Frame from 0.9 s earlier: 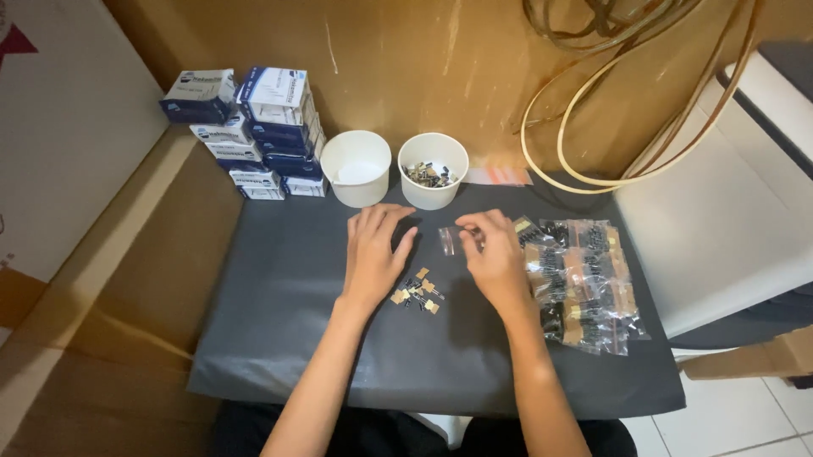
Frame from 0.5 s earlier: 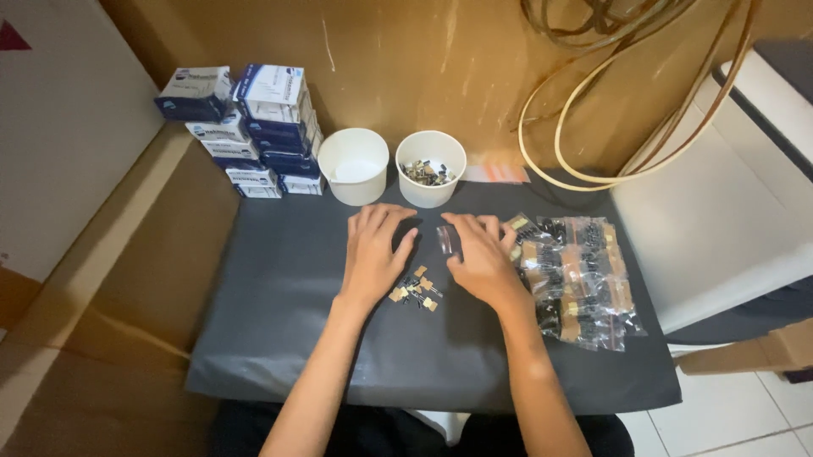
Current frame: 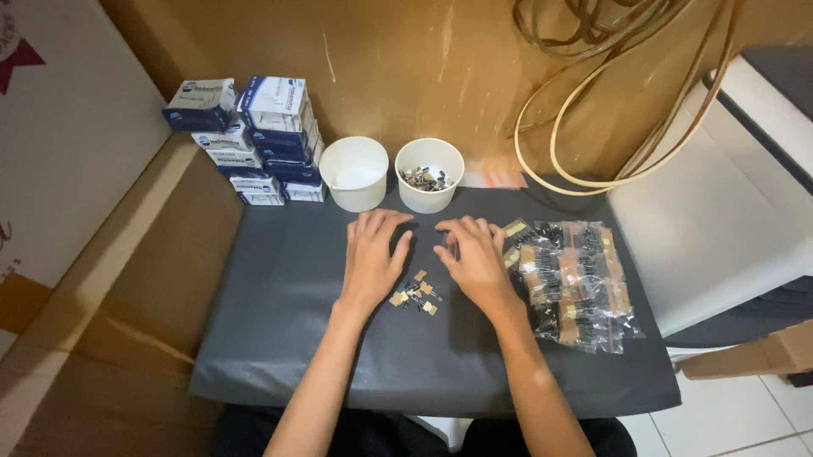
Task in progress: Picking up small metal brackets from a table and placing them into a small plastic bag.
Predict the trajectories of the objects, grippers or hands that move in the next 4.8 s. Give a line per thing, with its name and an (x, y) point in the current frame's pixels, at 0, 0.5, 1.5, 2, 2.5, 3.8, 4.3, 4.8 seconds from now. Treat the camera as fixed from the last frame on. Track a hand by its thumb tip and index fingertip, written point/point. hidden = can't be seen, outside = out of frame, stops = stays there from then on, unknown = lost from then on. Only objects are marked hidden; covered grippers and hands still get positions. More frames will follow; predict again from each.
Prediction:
small clear zip bag with components: (431, 242) (427, 240) (419, 240) (423, 229) (428, 221) (413, 235) (419, 232) (424, 242)
left hand: (409, 233)/(412, 220) (446, 270)/(431, 221) (436, 262)/(432, 227) (423, 239)/(399, 191) (404, 221)/(405, 220) (417, 241)/(409, 210) (413, 230)/(407, 213) (424, 249)/(425, 241)
right hand: (438, 248)/(437, 230) (418, 234)/(434, 234) (437, 239)/(435, 226) (447, 227)/(447, 209) (459, 218)/(461, 206) (437, 235)/(434, 234) stops

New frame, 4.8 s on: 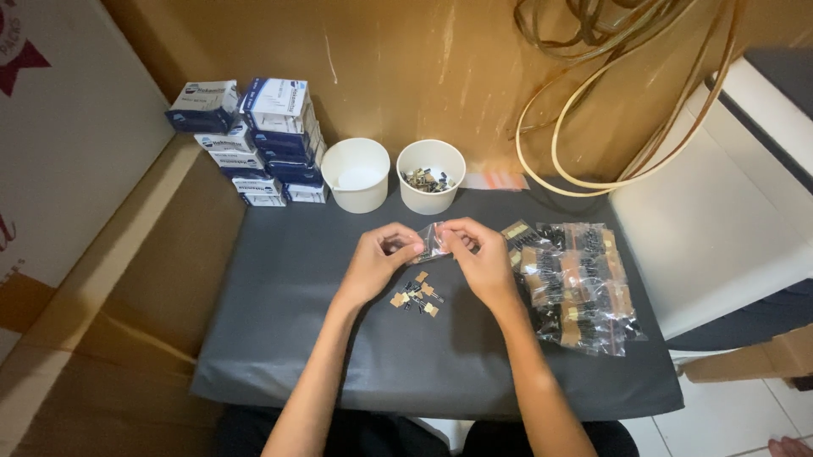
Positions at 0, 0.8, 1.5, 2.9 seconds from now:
small clear zip bag with components: (426, 242) (416, 243) (413, 248) (400, 231)
left hand: (425, 249)/(426, 241) (418, 237)/(414, 216) (435, 264)/(429, 230) (420, 239)/(402, 212)
right hand: (443, 235)/(435, 231) (439, 242)/(433, 235) (426, 252)/(426, 236) (413, 287)/(412, 285)

